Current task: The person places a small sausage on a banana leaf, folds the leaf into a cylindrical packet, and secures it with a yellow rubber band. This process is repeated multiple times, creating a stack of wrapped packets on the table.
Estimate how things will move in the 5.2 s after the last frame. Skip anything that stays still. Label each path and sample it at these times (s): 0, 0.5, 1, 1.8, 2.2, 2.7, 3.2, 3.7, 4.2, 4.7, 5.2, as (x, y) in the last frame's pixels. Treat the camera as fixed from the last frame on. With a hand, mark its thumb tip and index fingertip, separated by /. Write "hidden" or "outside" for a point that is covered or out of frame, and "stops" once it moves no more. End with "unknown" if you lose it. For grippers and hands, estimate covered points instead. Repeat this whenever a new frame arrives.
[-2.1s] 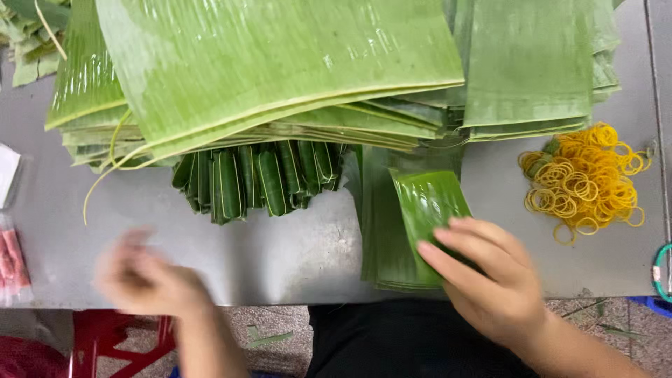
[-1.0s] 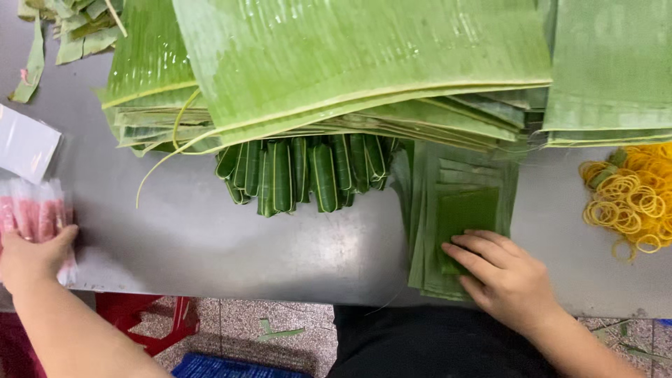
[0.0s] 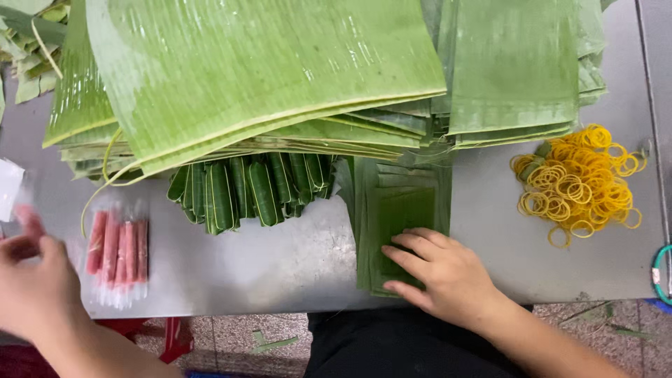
banana leaf piece wrapper: (405, 226) (405, 226) (405, 226) (414, 222) (414, 210) (406, 235) (414, 230) (408, 204) (406, 186) (399, 192) (390, 219)
plastic-wrapped pink sausage: (32, 224) (401, 240) (411, 239) hidden hidden hidden hidden hidden hidden hidden hidden
left hand: (59, 240)/(56, 249) (375, 239)/(385, 227) (386, 243)/(378, 243) (406, 248)/(405, 229) (403, 230)/(404, 215) (401, 279)/(405, 263) (405, 244)/(408, 223) (400, 218)/(399, 203) (401, 202)/(398, 176) (401, 210)/(396, 167) (416, 238)/(406, 205)
right hand: (390, 283)/(386, 248) (438, 263)/(428, 255) (437, 251)/(446, 246) (427, 248)/(428, 225) (430, 228)/(420, 200) (429, 258)/(421, 230) (422, 254)/(421, 226) (420, 224)/(419, 200) (424, 205)/(413, 182) (422, 212)/(418, 171) (419, 240)/(416, 204)

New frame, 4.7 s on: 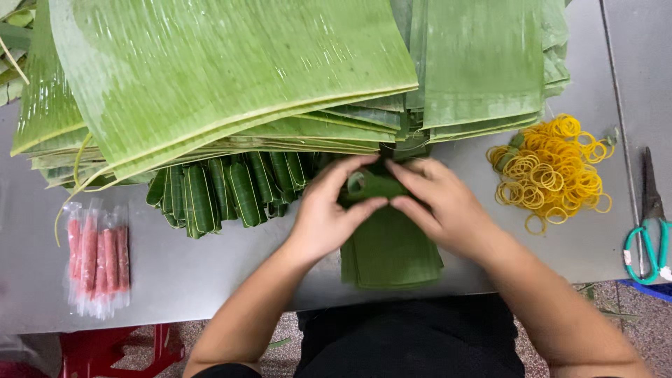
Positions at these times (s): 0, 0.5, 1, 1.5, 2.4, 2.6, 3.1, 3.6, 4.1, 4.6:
banana leaf piece wrapper: (376, 187) (367, 214) (400, 233) (397, 247) (410, 238) (425, 249) (446, 266) (429, 261) (423, 250) (388, 211)
yellow rubber band: hidden hidden hidden hidden hidden hidden hidden (541, 179) (446, 230) (392, 249)
left hand: (379, 204)/(372, 162) (392, 232)/(383, 199) (394, 272)/(392, 184) (398, 254)/(408, 205) (408, 286)/(408, 201) (415, 278)/(430, 214) (436, 296)/(435, 218) (435, 306)/(424, 213) (422, 299)/(429, 205) (399, 253)/(369, 162)
right hand: (399, 206)/(394, 166) (396, 234)/(392, 198) (402, 277)/(399, 207) (400, 281)/(396, 216) (438, 241)/(427, 198) (435, 229)/(418, 216) (452, 227)/(436, 218) (551, 189)/(561, 189) (462, 241)/(460, 232) (420, 280)/(420, 277)

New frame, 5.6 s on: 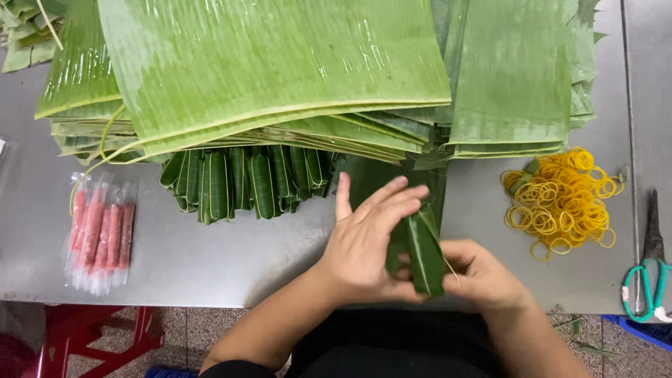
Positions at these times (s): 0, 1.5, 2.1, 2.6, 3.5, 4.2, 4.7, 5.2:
banana leaf piece wrapper: (423, 250) hidden (274, 238) stops
large banana leaf sheet: (273, 63) (246, 117) (308, 77) (302, 68) (292, 51) stops
banana leaf strip wrapper: hidden hidden (70, 247) (28, 314) (433, 193) (425, 279) (429, 257) (384, 224)
left hand: (428, 288)/(409, 208) (94, 222)/(137, 170) (82, 243)/(90, 241) outside (385, 261)/(408, 233) (428, 279)/(436, 265) (391, 295)/(393, 256) (187, 252)/(191, 249)
right hand: (438, 279)/(404, 241) (270, 209)/(247, 207) (285, 150)/(267, 136) unknown

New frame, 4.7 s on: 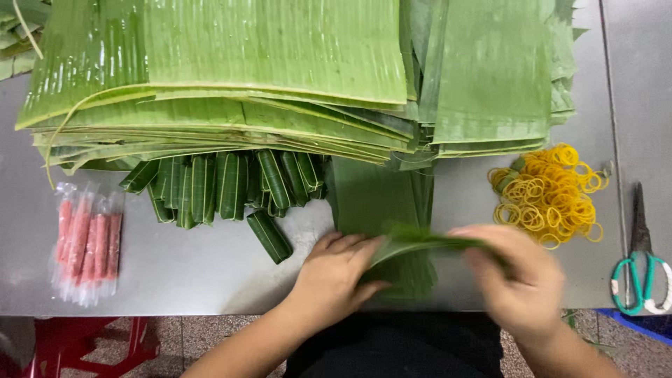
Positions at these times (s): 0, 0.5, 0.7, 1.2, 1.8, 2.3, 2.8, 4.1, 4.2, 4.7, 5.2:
banana leaf piece wrapper: (270, 236) (270, 236) (270, 236) (270, 236) (270, 236) (270, 236) (270, 236) (271, 237) (275, 238) (212, 188) (212, 188)
banana leaf strip wrapper: (420, 250) (376, 218) (384, 218) (384, 218) (384, 218) (384, 218) (389, 217) (376, 210) (377, 209) (376, 208) (379, 236)
left hand: (384, 289)/(386, 250) (181, 251)/(185, 248) (119, 245)/(99, 246) (118, 251)/(90, 238) (351, 233)/(366, 228) (360, 233)/(349, 240) (378, 262)/(373, 237) (294, 245)/(261, 228) (289, 254)/(263, 231) (243, 208)/(219, 192) (369, 293)/(380, 271)
right hand: (466, 250)/(459, 235) (382, 265)/(369, 249) (384, 262)/(372, 245) (378, 274)/(371, 248) (408, 252)/(402, 242) (411, 244)/(421, 247) (404, 268)/(403, 240) (407, 225)/(391, 201) (407, 225)/(391, 201) (402, 221)/(390, 198) (399, 257)/(390, 229)

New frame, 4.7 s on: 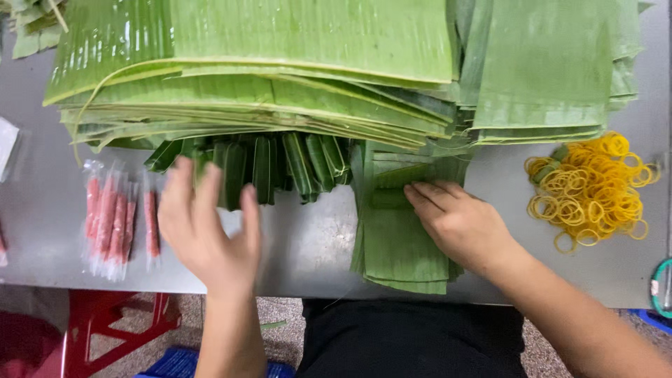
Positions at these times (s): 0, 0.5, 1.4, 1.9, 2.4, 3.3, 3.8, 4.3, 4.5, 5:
banana leaf strip wrapper: (395, 197) (397, 226) (406, 216) (412, 200) (406, 176) (397, 211) (442, 239) (440, 241) (448, 262) (443, 258)
left hand: (259, 194)/(235, 177) (385, 284)/(397, 262) (396, 234)/(399, 212) (399, 210)/(399, 191) (393, 192)/(397, 154) (417, 227)/(408, 192) (431, 275)/(435, 189) (430, 244)/(435, 204) (435, 258)/(454, 219) (415, 261)/(472, 237)
right hand: (422, 212)/(410, 187) (417, 249)/(409, 219) (414, 237)/(415, 210) (418, 218)/(419, 189) (414, 198)/(414, 164) (430, 242)/(432, 208) (438, 281)/(446, 207) (442, 272)/(439, 208) (440, 278)/(438, 232) (432, 272)/(432, 250)

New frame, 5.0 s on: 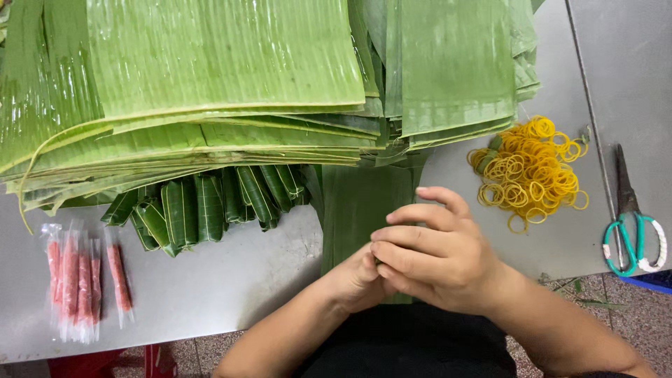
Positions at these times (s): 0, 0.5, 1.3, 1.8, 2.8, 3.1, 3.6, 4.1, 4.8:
banana leaf strip wrapper: (394, 258) (389, 256) (421, 246) (416, 258) (406, 258) (375, 223) (343, 222) (391, 226) (328, 269)
yellow rubber band: hidden hidden hidden hidden (422, 217) (380, 247) (372, 241) (393, 229) (327, 264)
left hand: (365, 266)/(427, 231) (386, 319)/(373, 202) (394, 254)/(415, 232) (421, 291)/(404, 217) (401, 297)/(394, 213) (380, 268)/(362, 183) (363, 260)/(315, 180) (403, 265)/(361, 184) (316, 307)/(313, 217)
right hand: (385, 273)/(378, 253) (418, 232)/(407, 217) (423, 246)/(405, 233) (442, 218)/(428, 201) (447, 225)/(432, 232) (408, 286)/(405, 282) (465, 308)/(415, 278) (407, 257)/(379, 227) (359, 229)/(349, 247)

